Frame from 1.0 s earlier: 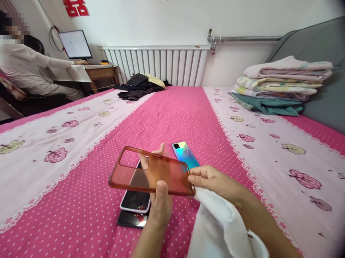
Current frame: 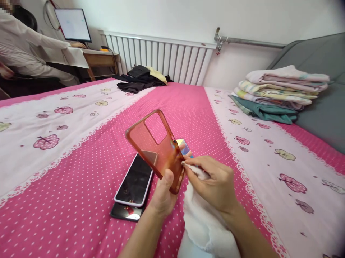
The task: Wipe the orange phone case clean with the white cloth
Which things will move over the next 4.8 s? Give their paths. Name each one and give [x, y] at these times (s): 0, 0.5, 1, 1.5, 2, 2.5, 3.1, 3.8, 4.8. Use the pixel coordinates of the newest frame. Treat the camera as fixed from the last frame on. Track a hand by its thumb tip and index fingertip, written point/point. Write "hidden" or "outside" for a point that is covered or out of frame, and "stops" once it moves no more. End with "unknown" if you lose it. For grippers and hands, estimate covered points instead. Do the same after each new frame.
translucent orange phone case: [159, 150] [162, 149] [170, 155] [154, 153] [159, 162] [152, 160] [154, 162] [173, 185] [171, 152]
white cloth: [205, 222] [196, 230] [199, 231] [211, 221] [207, 225] [205, 224] [206, 231] [208, 235] [200, 242]
left hand: [168, 168]/[185, 149] [170, 175]/[182, 153] [169, 178]/[187, 159] [148, 163]/[180, 149] [167, 164]/[182, 154] [179, 176]/[180, 148] [201, 195]/[186, 149] [206, 218]/[184, 154] [168, 168]/[185, 159]
right hand: [191, 166]/[185, 165] [188, 173]/[179, 161] [189, 172]/[184, 179] [201, 158]/[196, 162] [196, 165]/[193, 160] [197, 165]/[193, 161] [197, 168]/[188, 165] [194, 186]/[186, 191] [186, 177]/[179, 179]

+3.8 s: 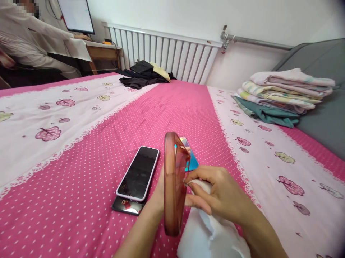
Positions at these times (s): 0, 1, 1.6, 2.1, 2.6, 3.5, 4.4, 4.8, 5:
translucent orange phone case: [175, 181] [175, 149] [177, 148] [176, 148] [173, 149] [168, 148] [180, 152] [177, 151] [175, 151]
white cloth: [208, 231] [199, 237] [196, 241] [199, 240] [199, 237] [206, 226] [205, 223] stops
left hand: [207, 214]/[188, 151] [171, 164]/[188, 157] [168, 170]/[188, 152] [167, 169]/[190, 154] [167, 166]/[190, 153] [164, 162]/[185, 150] [173, 156]/[195, 160] [171, 153]/[192, 157] [169, 152]/[191, 157]
right hand: [195, 183]/[187, 188] [188, 174]/[180, 176] [181, 186]/[176, 196] [186, 181]/[178, 183] [191, 175]/[183, 175] [192, 161]/[188, 165] [200, 152]/[202, 159] [199, 156]/[198, 158] [194, 160]/[197, 166]

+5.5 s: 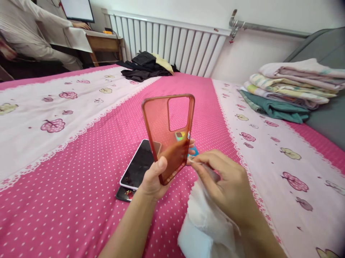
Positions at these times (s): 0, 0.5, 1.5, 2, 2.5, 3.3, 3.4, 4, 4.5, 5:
translucent orange phone case: [170, 138] [179, 138] [174, 137] [161, 137] [179, 141] [172, 140] [166, 139] [160, 136] [166, 139] [169, 140]
white cloth: [205, 225] [200, 230] [200, 231] [199, 229] [200, 235] [202, 224] [201, 224] [199, 230] [203, 227] [202, 230]
left hand: [162, 157]/[190, 142] [174, 160]/[193, 144] [171, 153]/[193, 143] [151, 161]/[189, 141] [170, 154]/[195, 147] [168, 158]/[190, 142] [161, 154]/[186, 140] [157, 151]/[180, 137] [162, 145]/[183, 141] [163, 151]/[184, 140]
right hand: [198, 165]/[194, 166] [186, 172]/[173, 173] [186, 171]/[173, 173] [183, 172]/[172, 176] [183, 174]/[173, 179] [178, 170]/[178, 175] [179, 167]/[180, 173] [184, 167]/[175, 162] [182, 172]/[178, 170] [180, 172]/[174, 172]

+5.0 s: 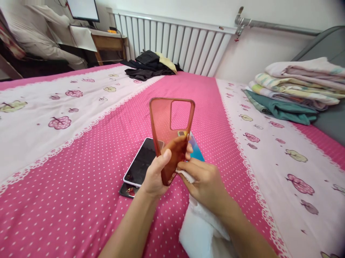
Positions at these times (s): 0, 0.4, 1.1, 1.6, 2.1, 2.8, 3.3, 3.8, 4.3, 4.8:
translucent orange phone case: [172, 138] [157, 149] [161, 154] [163, 153] [163, 153] [156, 150] [164, 149] [165, 152] [161, 151] [149, 148]
white cloth: [204, 228] [202, 229] [203, 231] [202, 236] [203, 239] [205, 216] [203, 217] [198, 221] [200, 217] [195, 227]
left hand: [166, 149]/[188, 139] [161, 157]/[182, 137] [167, 168]/[189, 143] [167, 166]/[186, 143] [167, 167]/[186, 143] [145, 137]/[165, 131] [132, 138]/[163, 138] [137, 140]/[161, 144] [136, 138]/[159, 142] [150, 140]/[154, 138]
right hand: [182, 170]/[176, 170] [186, 169]/[177, 169] [190, 177]/[174, 175] [184, 180]/[173, 184] [184, 185]/[169, 191] [199, 155]/[195, 153] [198, 162]/[196, 157] [193, 164]/[190, 161] [192, 163]/[186, 156] [183, 169]/[170, 159]

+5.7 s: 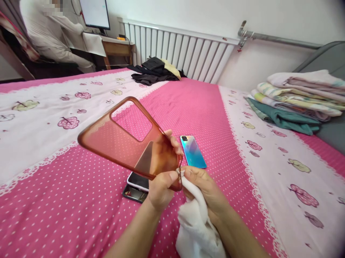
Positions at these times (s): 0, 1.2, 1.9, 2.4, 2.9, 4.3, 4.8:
translucent orange phone case: [141, 145] [163, 151] [160, 151] [158, 152] [164, 152] [164, 155] [162, 145]
white cloth: [198, 224] [199, 228] [200, 226] [200, 230] [202, 228] [201, 230] [207, 225]
left hand: [177, 173]/[175, 134] [149, 140]/[171, 141] [156, 145]/[170, 142] [158, 146]/[169, 143] [157, 144]/[170, 146] [162, 148]/[173, 149] [177, 148]/[181, 145]
right hand: [183, 170]/[179, 175] [194, 171]/[190, 160] [193, 169]/[186, 165] [197, 166]/[189, 160] [205, 164]/[198, 156] [194, 174]/[188, 171] [198, 166]/[193, 164]

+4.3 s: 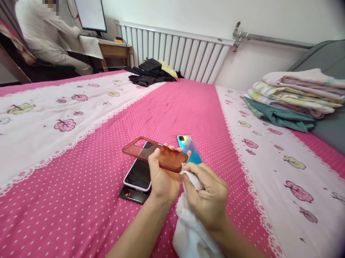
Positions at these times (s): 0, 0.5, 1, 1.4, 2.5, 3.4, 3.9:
translucent orange phone case: [158, 155] [156, 145] [172, 147] [171, 148] [173, 163] [171, 150] [166, 150]
white cloth: [194, 228] [200, 222] [197, 227] [198, 230] [206, 227] [195, 226] [193, 232]
left hand: [157, 148]/[167, 149] [171, 147]/[175, 145] [184, 151]/[189, 161] [178, 145]/[186, 155] [172, 148]/[186, 161] [175, 144]/[181, 159] [169, 141]/[177, 155]
right hand: [188, 173]/[182, 170] [192, 165]/[187, 163] [181, 173]/[184, 188] [177, 179]/[185, 197] [190, 170]/[184, 177] [177, 170]/[172, 175] [171, 179]/[182, 195]

